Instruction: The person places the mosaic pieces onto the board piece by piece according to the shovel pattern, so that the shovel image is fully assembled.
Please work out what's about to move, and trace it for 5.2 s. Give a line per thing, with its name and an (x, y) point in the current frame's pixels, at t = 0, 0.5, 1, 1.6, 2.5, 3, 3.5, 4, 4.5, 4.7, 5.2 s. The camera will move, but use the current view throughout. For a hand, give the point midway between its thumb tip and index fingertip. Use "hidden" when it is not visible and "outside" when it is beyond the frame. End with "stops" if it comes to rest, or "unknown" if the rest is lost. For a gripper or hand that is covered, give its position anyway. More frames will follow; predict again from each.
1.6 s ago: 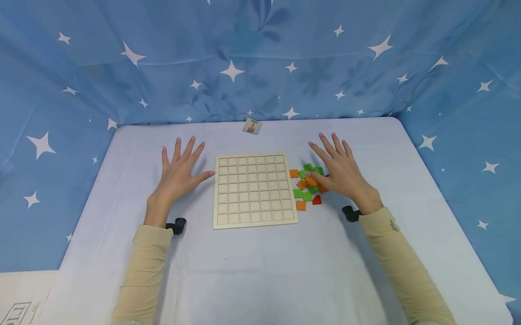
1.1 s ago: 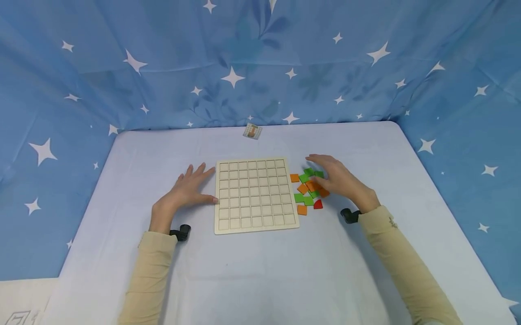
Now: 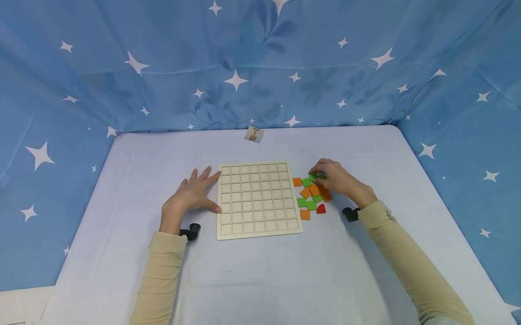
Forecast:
green square tile: (313, 177) (314, 177) (313, 176) (312, 174) (294, 167) (284, 166) (272, 167) (267, 166) stops
right hand: (315, 178) (317, 176) (317, 175) (319, 173) (301, 167) (290, 165) (278, 167) (272, 167) stops

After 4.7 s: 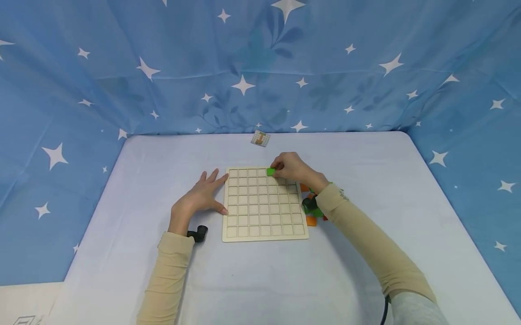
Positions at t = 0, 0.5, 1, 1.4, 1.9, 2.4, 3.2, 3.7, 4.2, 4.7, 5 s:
green square tile: (313, 188) (313, 188) (313, 188) (313, 188) (314, 187) (314, 186) (314, 185) (309, 177) (298, 173) (284, 172) (278, 172)
right hand: (276, 173) (276, 172) (280, 171) (290, 176) (307, 182) (316, 187) (316, 182) (316, 176) (305, 172) (291, 172) (284, 172)

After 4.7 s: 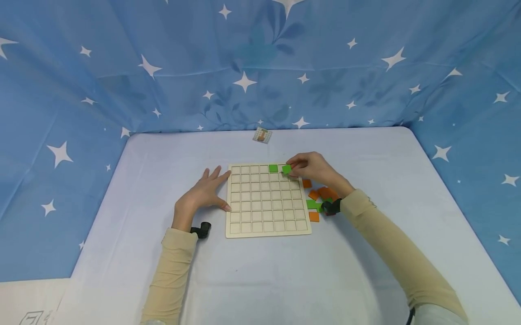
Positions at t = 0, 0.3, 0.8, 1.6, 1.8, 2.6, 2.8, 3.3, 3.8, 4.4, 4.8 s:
green square tile: (287, 169) (280, 169) (271, 167) (264, 167) stops
right hand: (293, 168) (286, 169) (276, 168) (269, 167) (268, 167) (268, 169) (270, 169) (278, 168) (289, 169) (307, 173) (314, 175)

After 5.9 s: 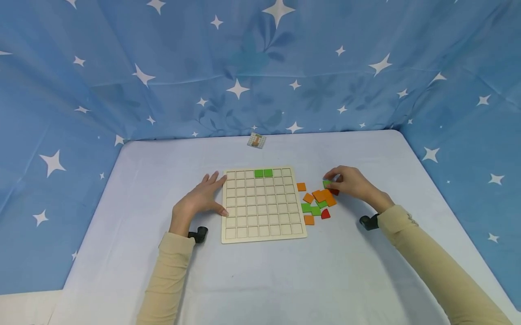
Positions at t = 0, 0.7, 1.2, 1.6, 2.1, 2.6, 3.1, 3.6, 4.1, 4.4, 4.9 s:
green square tile: (327, 183) (325, 183) (319, 183) (311, 179) (302, 178) (291, 177) (281, 177) (269, 176) (262, 174) (257, 174) (252, 173)
right hand: (330, 183) (328, 184) (322, 179) (317, 176) (308, 178) (299, 177) (286, 178) (275, 177) (267, 174) (263, 174) (257, 174)

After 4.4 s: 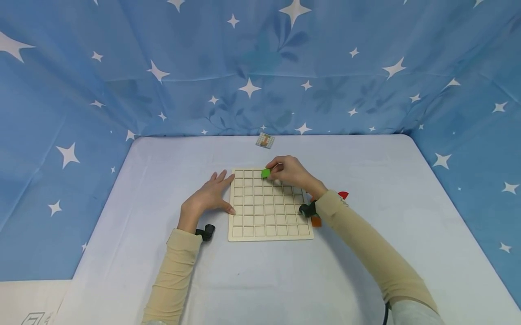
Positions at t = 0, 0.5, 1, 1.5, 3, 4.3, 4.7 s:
right hand: (271, 174) (265, 173) (263, 173) (262, 173) (284, 179) (313, 191) (312, 190)

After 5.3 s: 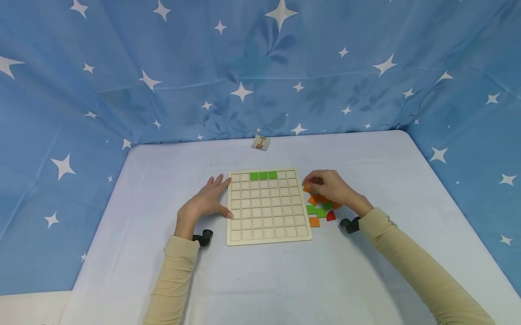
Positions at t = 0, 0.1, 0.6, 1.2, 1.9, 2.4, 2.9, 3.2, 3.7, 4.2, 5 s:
orange square tile: (308, 188) (308, 187) (305, 182) (296, 179) (289, 179) (282, 178) (270, 181) (267, 181) stops
right hand: (311, 186) (312, 184) (311, 181) (301, 180) (296, 178) (288, 178) (276, 181) (272, 181) (269, 182) (268, 184) (274, 184)

